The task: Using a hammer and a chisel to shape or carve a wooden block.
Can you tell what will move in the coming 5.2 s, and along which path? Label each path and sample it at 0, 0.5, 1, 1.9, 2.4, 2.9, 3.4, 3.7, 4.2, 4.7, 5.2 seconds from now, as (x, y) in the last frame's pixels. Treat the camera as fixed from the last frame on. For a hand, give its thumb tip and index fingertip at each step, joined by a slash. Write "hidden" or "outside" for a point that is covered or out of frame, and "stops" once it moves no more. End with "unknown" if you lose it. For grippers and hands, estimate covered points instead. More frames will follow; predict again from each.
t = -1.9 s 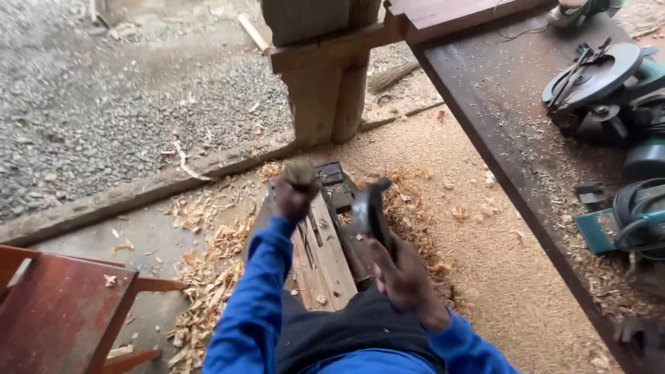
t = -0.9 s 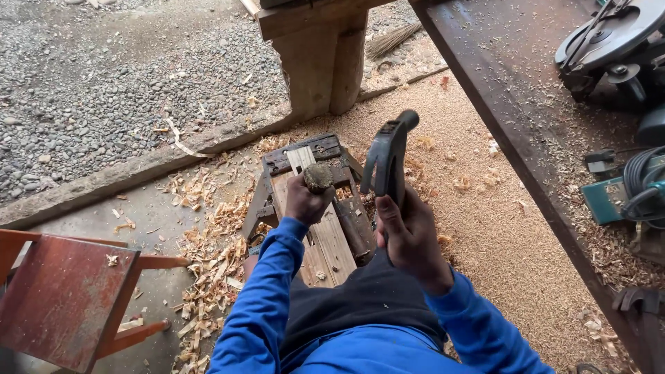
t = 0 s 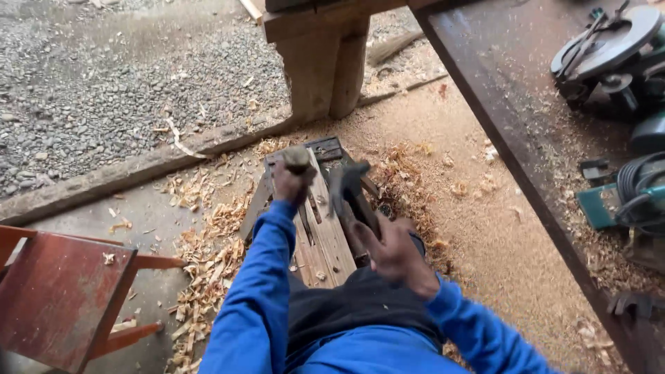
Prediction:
claw hammer with dark handle: (352, 195) (384, 221) (375, 202) (372, 190) (323, 194) (335, 203) (434, 253) (414, 255) (399, 255) (383, 249) (301, 215)
wooden-handled chisel: (297, 167) (321, 202) (321, 186) (321, 177) (307, 207) (307, 206) (263, 181) (276, 209) (280, 222) (278, 225) (291, 217)
left hand: (313, 174)/(309, 168) (336, 205)/(333, 200) (337, 188)/(335, 186) (336, 179)/(335, 169) (329, 199)/(327, 191) (331, 211)/(328, 192) (280, 178)/(258, 164) (298, 197)/(288, 194) (300, 214)/(283, 209) (299, 216)/(294, 215) (316, 213)/(297, 202)
right hand: (354, 228)/(363, 231) (384, 242)/(381, 257) (376, 224)/(374, 241) (371, 216)/(370, 232) (333, 219)/(351, 211) (347, 232)/(360, 220) (432, 257)/(428, 277) (415, 260)/(409, 279) (398, 259)/(394, 278) (384, 256)/(382, 273) (317, 242)/(329, 228)

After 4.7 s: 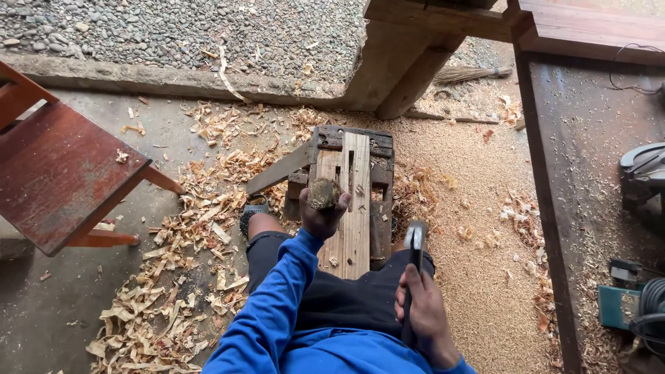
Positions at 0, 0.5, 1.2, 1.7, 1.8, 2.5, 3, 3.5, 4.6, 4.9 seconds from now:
claw hammer with dark handle: (415, 262) (368, 199) (551, 231) (419, 257) (422, 261) (424, 217) (418, 176) (413, 225) (427, 201) (369, 168)
wooden-handled chisel: (324, 198) (335, 195) (363, 197) (337, 208) (340, 200) (321, 191) (345, 190) (299, 195) (322, 170) (327, 163)
left hand: (348, 198)/(344, 195) (360, 202)/(347, 184) (381, 198)/(375, 190) (349, 210)/(338, 194) (361, 204)/(352, 191) (343, 195)/(331, 186) (362, 197)/(358, 183) (296, 189)/(310, 187) (340, 173)/(343, 169) (348, 167)/(340, 161)
right hand: (415, 268)/(404, 284) (376, 230)/(388, 222) (410, 231)/(419, 225) (412, 275)/(408, 285) (416, 280)/(411, 291) (414, 249)/(408, 250) (419, 222)/(420, 214) (404, 250)/(409, 252) (420, 229)/(412, 231) (365, 204)/(372, 181)

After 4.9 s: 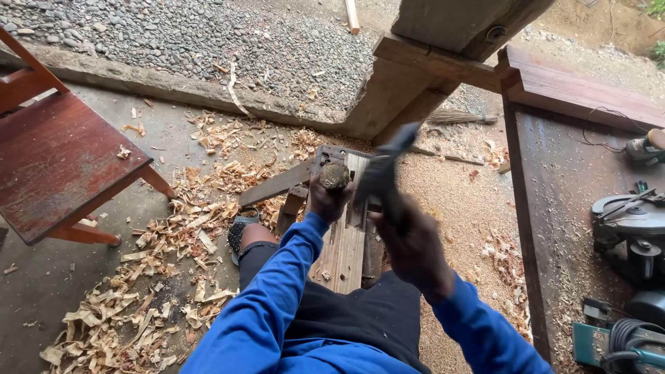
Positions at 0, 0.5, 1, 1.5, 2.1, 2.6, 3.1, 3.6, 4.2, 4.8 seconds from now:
claw hammer with dark handle: (384, 185) (397, 195) (386, 194) (418, 260) (420, 222) (360, 182) (378, 178) (434, 269) (425, 254) (389, 181)
wooden-handled chisel: (334, 180) (353, 183) (358, 185) (326, 203) (331, 174) (337, 186) (349, 182) (334, 183) (333, 171) (340, 173)
left hand: (353, 186)/(346, 179) (371, 192)/(365, 179) (371, 188)/(368, 179) (345, 207)/(338, 199) (349, 180)/(340, 171) (363, 181)/(355, 176) (361, 183)/(356, 169) (355, 184)/(343, 170) (351, 175)/(341, 166) (358, 177)/(349, 168)
right hand: (379, 217)/(385, 197) (389, 220)/(393, 211) (385, 223)/(393, 216) (411, 279)/(404, 290) (411, 245)/(404, 254) (368, 212)/(383, 205) (380, 209)/(393, 210) (428, 287)/(418, 299) (421, 271)/(411, 285) (382, 210)/(389, 194)

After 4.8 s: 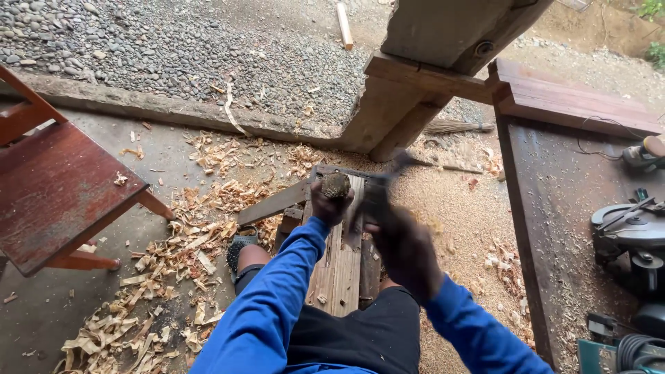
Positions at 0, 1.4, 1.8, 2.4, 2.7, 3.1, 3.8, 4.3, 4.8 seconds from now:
claw hammer with dark handle: (380, 202) (430, 307) (428, 309) (420, 300) (417, 300) (415, 301) (414, 297) (410, 296) (408, 300)
wooden-handled chisel: (335, 189) (389, 199) (351, 187) (331, 192) (355, 185) (388, 221) (330, 222) (381, 236) (323, 236)
left hand: (352, 192)/(344, 184) (409, 204)/(404, 193) (373, 194)/(366, 184) (352, 193)/(344, 188) (375, 191)/(369, 183) (415, 233)/(413, 215) (347, 224)/(342, 213) (407, 248)/(406, 228) (344, 237)/(330, 224)
right hand: (374, 231)/(381, 215) (429, 313)/(419, 330) (426, 318)/(413, 330) (422, 306)/(407, 322) (419, 306)/(405, 322) (416, 306)/(404, 321) (416, 304)/(403, 320) (411, 303)/(400, 320) (410, 302)/(397, 320)

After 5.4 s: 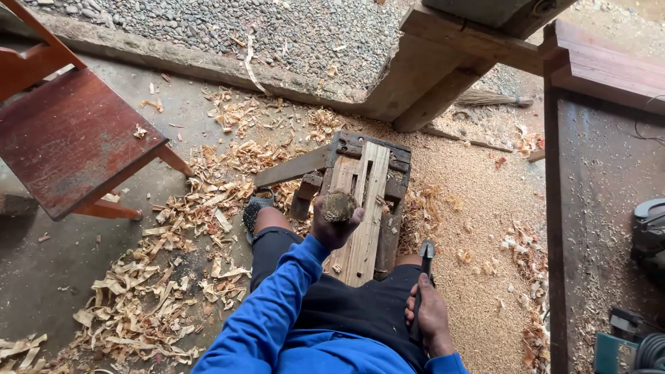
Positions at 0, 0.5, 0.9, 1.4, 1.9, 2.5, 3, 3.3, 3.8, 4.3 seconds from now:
claw hammer with dark handle: (425, 270) (447, 213) (374, 198) (419, 190) (427, 251) (442, 290) (442, 296) (430, 313) (438, 290) (441, 291)
wooden-handled chisel: (338, 210) (338, 203) (352, 205) (367, 204) (324, 209) (352, 228) (325, 246) (414, 262) (347, 211) (361, 213)
left hand: (360, 213)/(354, 209) (361, 209)/(353, 201) (371, 212)/(351, 194) (390, 218)/(381, 203) (345, 211)/(337, 214) (371, 235)/(369, 228) (381, 247)/(374, 248) (437, 280)/(443, 268) (375, 209)/(366, 203) (383, 217)/(366, 200)
right hand: (427, 276)/(414, 292) (446, 246)/(435, 245) (391, 236)/(403, 224) (433, 244)/(441, 232) (421, 278)/(419, 278) (444, 292)/(429, 303) (446, 298)/(428, 309) (441, 296)/(426, 305) stops

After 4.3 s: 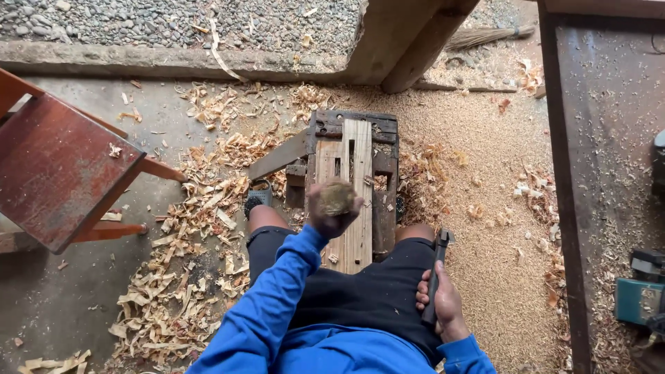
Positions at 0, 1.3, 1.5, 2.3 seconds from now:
claw hammer with dark handle: (439, 262) (429, 260) (441, 260) (421, 260)
wooden-handled chisel: (336, 201) (396, 198) (357, 173) (390, 177)
left hand: (361, 200)/(339, 186) (435, 203)/(430, 188) (378, 178)/(370, 161) (425, 181)/(418, 166)
right hand: (442, 263)/(425, 277) (432, 261)/(419, 276) (445, 261)/(429, 276) (424, 260)/(413, 275)

